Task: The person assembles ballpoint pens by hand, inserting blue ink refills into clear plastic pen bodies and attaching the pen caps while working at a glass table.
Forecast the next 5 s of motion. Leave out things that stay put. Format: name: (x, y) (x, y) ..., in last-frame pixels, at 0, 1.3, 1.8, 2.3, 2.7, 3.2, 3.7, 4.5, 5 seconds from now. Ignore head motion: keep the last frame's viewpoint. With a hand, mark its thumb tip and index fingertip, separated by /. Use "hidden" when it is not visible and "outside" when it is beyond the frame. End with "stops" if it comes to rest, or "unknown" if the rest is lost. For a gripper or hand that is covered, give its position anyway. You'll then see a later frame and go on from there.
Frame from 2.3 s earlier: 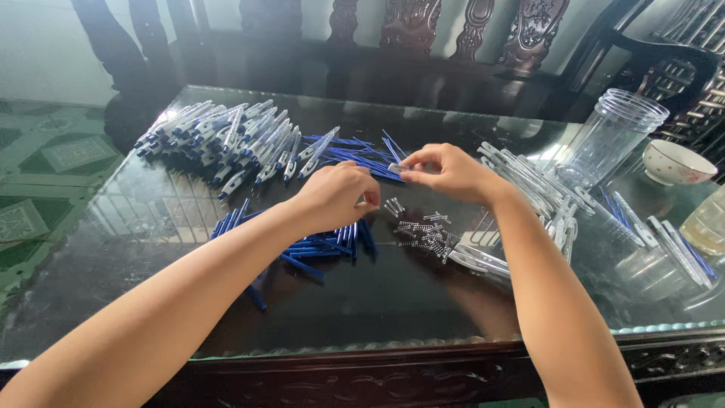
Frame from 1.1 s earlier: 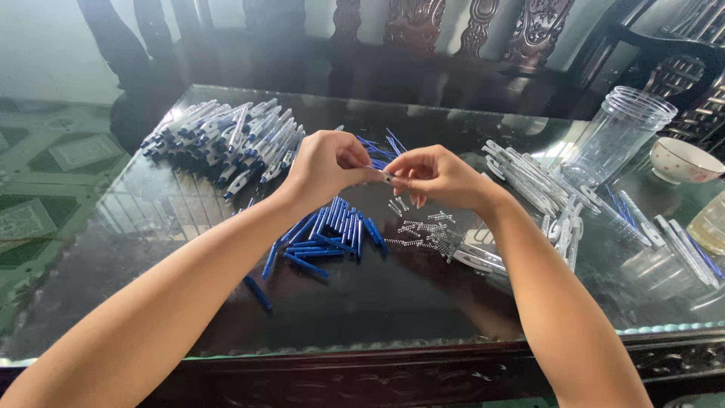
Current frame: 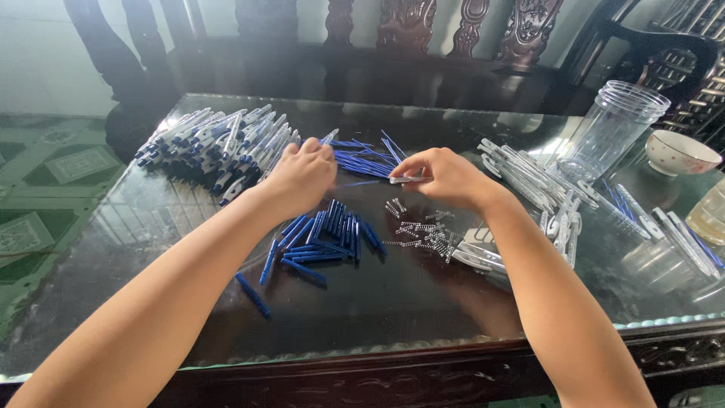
clear pen body: (408, 179) (394, 179) (392, 179) (393, 181) (393, 181) (394, 179) (387, 174) (388, 164) (388, 167)
blue pen plunger tube: hidden (266, 215) (302, 196) (320, 185) (322, 183) (323, 181) (334, 169) (351, 160) hidden
left hand: (335, 184)/(327, 185) (323, 190)/(298, 185) (288, 201)/(296, 192) (308, 187)/(314, 179) (311, 186)/(316, 178) (311, 184)/(316, 176) (342, 175)/(341, 177) (353, 158)/(334, 163) (357, 164)/(341, 171)
right hand: (404, 191)/(392, 182) (388, 186)/(367, 178) (387, 187)/(366, 182) (386, 189)/(362, 185) (386, 190)/(361, 185) (385, 191)/(363, 186) (382, 183)/(357, 166) (375, 176)/(367, 160) (371, 178)/(364, 163)

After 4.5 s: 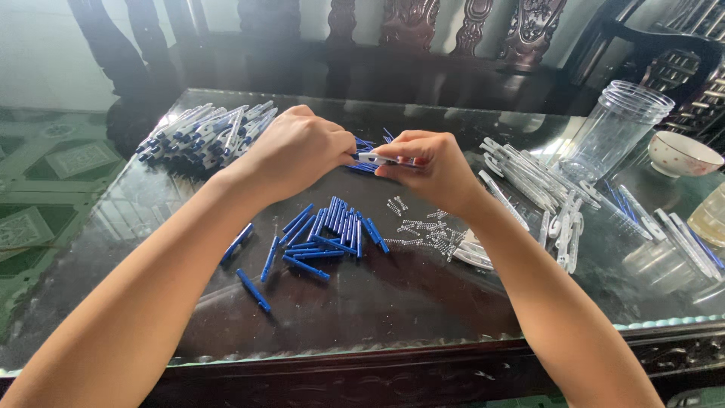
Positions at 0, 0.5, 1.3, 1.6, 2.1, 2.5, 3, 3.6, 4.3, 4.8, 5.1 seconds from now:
clear pen body: (392, 161) (391, 164) (303, 100) hidden hidden hidden hidden hidden hidden hidden hidden
clear pen body: hidden hidden hidden hidden (481, 171) (434, 168) (411, 196) (403, 185) (402, 183) (405, 177) (420, 148)
small metal spring: hidden hidden hidden hidden hidden hidden (392, 202) (389, 187) (385, 179) hidden hidden
left hand: (357, 155)/(337, 159) (360, 161)/(345, 168) (281, 107)/(272, 125) (249, 136)/(237, 133) (325, 157)/(316, 154) (390, 219)/(385, 211) (393, 206)/(382, 210) (378, 188)/(367, 193) (375, 179)/(359, 184) (387, 176)/(382, 152) (336, 172)/(331, 176)
right hand: (378, 173)/(370, 157) (375, 175)/(368, 160) (423, 162)/(429, 129) (467, 176)/(480, 161) (474, 178)/(476, 174) (433, 165)/(420, 166) (408, 204)/(400, 195) (403, 188)/(395, 190) (400, 180)/(389, 186) (406, 174)/(384, 178) (420, 136)/(405, 142)

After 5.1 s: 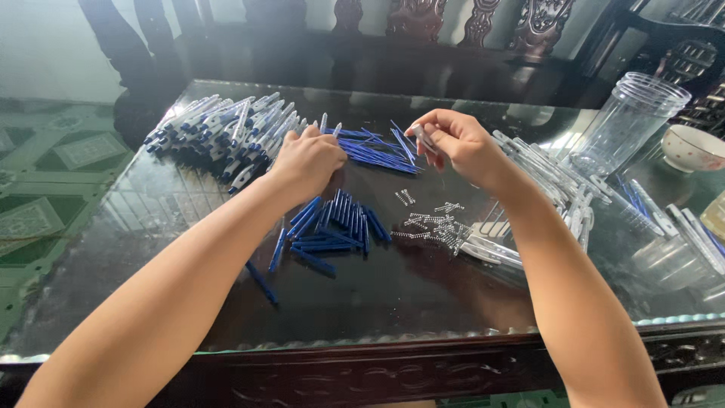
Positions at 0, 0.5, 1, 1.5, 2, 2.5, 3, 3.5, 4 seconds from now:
clear pen body: (427, 141) (416, 154) (407, 162) (406, 172) (405, 168) (402, 171) (408, 178) stops
blue pen plunger tube: hidden hidden hidden hidden hidden (305, 209) (302, 210) (335, 185) (336, 182)
thin blue ink refill: hidden (372, 171) (378, 187) (388, 174) (382, 167) (375, 171) (365, 177) stops
left hand: (341, 165)/(336, 168) (355, 177)/(356, 171) (367, 181)/(366, 179) (374, 171)/(372, 168) (370, 160)/(370, 159) (382, 169)/(368, 126) (316, 202)/(310, 194) (327, 188)/(329, 183) (330, 188)/(331, 181)
right hand: (426, 128)/(412, 134) (413, 144)/(402, 155) (406, 159)/(398, 167) (406, 172)/(395, 175) (413, 168)/(395, 168) (402, 169)/(378, 162) (408, 180)/(391, 183) stops

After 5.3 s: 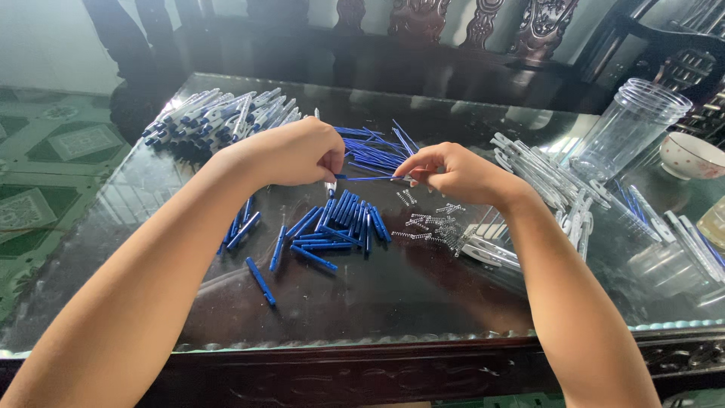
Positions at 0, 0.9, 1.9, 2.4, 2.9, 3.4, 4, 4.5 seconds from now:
clear pen body: (413, 177) (412, 167) (414, 147) (409, 151) (408, 153) hidden hidden hidden
clear pen body: hidden hidden hidden hidden hidden hidden (511, 164) (454, 151)
blue pen plunger tube: (340, 177) (356, 158) (372, 143) (371, 148) hidden hidden hidden hidden
thin blue ink refill: (372, 178) (378, 164) hidden hidden hidden hidden hidden hidden
left hand: (331, 182)/(333, 174) (349, 160)/(344, 158) (360, 139)/(353, 147) (366, 144)/(358, 149) (379, 149)/(373, 151) (248, 129)/(239, 127) (245, 123)/(238, 129) (332, 149)/(314, 146)
right hand: (418, 176)/(397, 177) (411, 166)/(390, 163) (405, 157)/(399, 141) (397, 165)/(391, 146) (394, 163)/(387, 142) (499, 170)/(511, 159) (512, 179)/(517, 174) (460, 169)/(461, 166)

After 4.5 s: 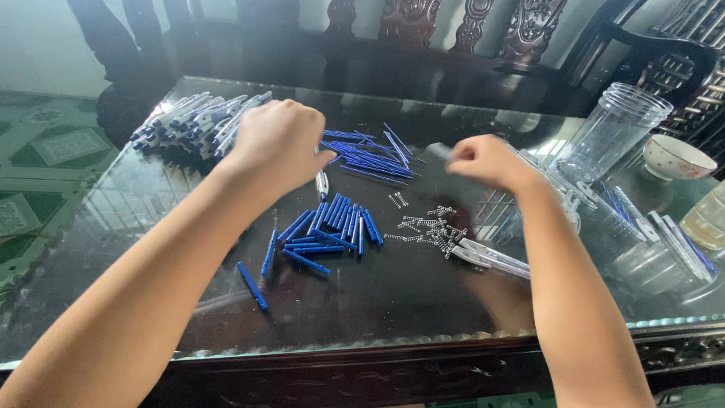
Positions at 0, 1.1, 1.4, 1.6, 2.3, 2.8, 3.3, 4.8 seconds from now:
clear pen body: (444, 153) (397, 168) (396, 166) (398, 161) (424, 156) (427, 160) (410, 172) (407, 181)
small metal spring: (401, 198) (384, 186) (376, 164) (371, 149) hidden hidden hidden hidden
left hand: (323, 152)/(306, 149) (376, 194)/(368, 191) (368, 163)/(363, 173) (353, 147)/(352, 159) (349, 175)/(353, 172) (356, 179)/(354, 169) (355, 182)/(351, 173) (356, 176)/(349, 176)
right hand: (449, 170)/(450, 168) (391, 194)/(390, 186) (397, 173)/(382, 160) (395, 167)/(385, 151) (417, 139)/(396, 109) (417, 145)/(397, 120) (413, 175)/(392, 163) (404, 188)/(384, 180)

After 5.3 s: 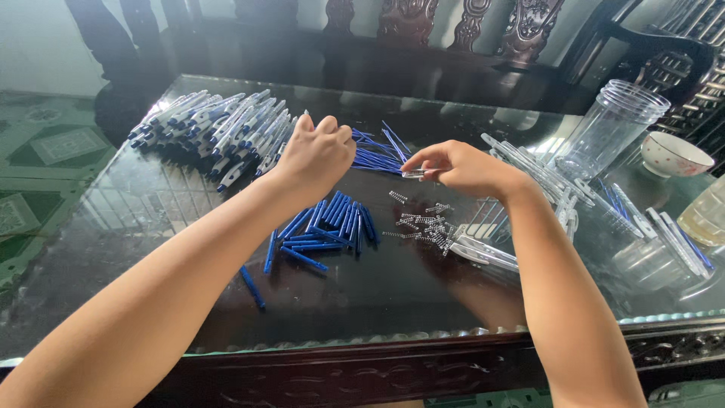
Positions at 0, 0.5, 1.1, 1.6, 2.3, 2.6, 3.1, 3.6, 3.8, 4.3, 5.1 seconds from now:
clear pen body: (419, 173) (417, 173) (405, 172) (401, 176) (397, 174) (398, 172) (394, 170) (397, 167) (397, 168) (401, 153) (401, 148)
blue pen plunger tube: hidden (293, 224) (293, 224) (307, 212) (338, 168) (337, 131) (339, 134) (336, 127) (335, 125) (350, 124) (362, 147)
thin blue ink refill: (378, 170) (376, 171) (376, 169) (371, 174) (363, 170) (363, 165) (360, 160) (364, 153) (364, 152) hidden hidden
left hand: (347, 163)/(340, 166) (348, 159)/(341, 164) (332, 179)/(319, 177) (293, 211)/(290, 207) (333, 172)/(342, 161) (344, 123)/(347, 99) (345, 127)/(345, 121) (343, 119)/(339, 116) (341, 116)/(335, 114) (353, 118)/(345, 114) (361, 146)/(358, 145)
right hand: (422, 179)/(400, 174) (421, 178)/(398, 173) (413, 172)/(379, 169) (409, 178)/(377, 176) (405, 176)/(370, 172) (403, 174)/(369, 166) (397, 171)/(366, 158) (401, 166)/(370, 151) (401, 166)/(370, 150) (401, 155)/(374, 132) (391, 159)/(385, 129)

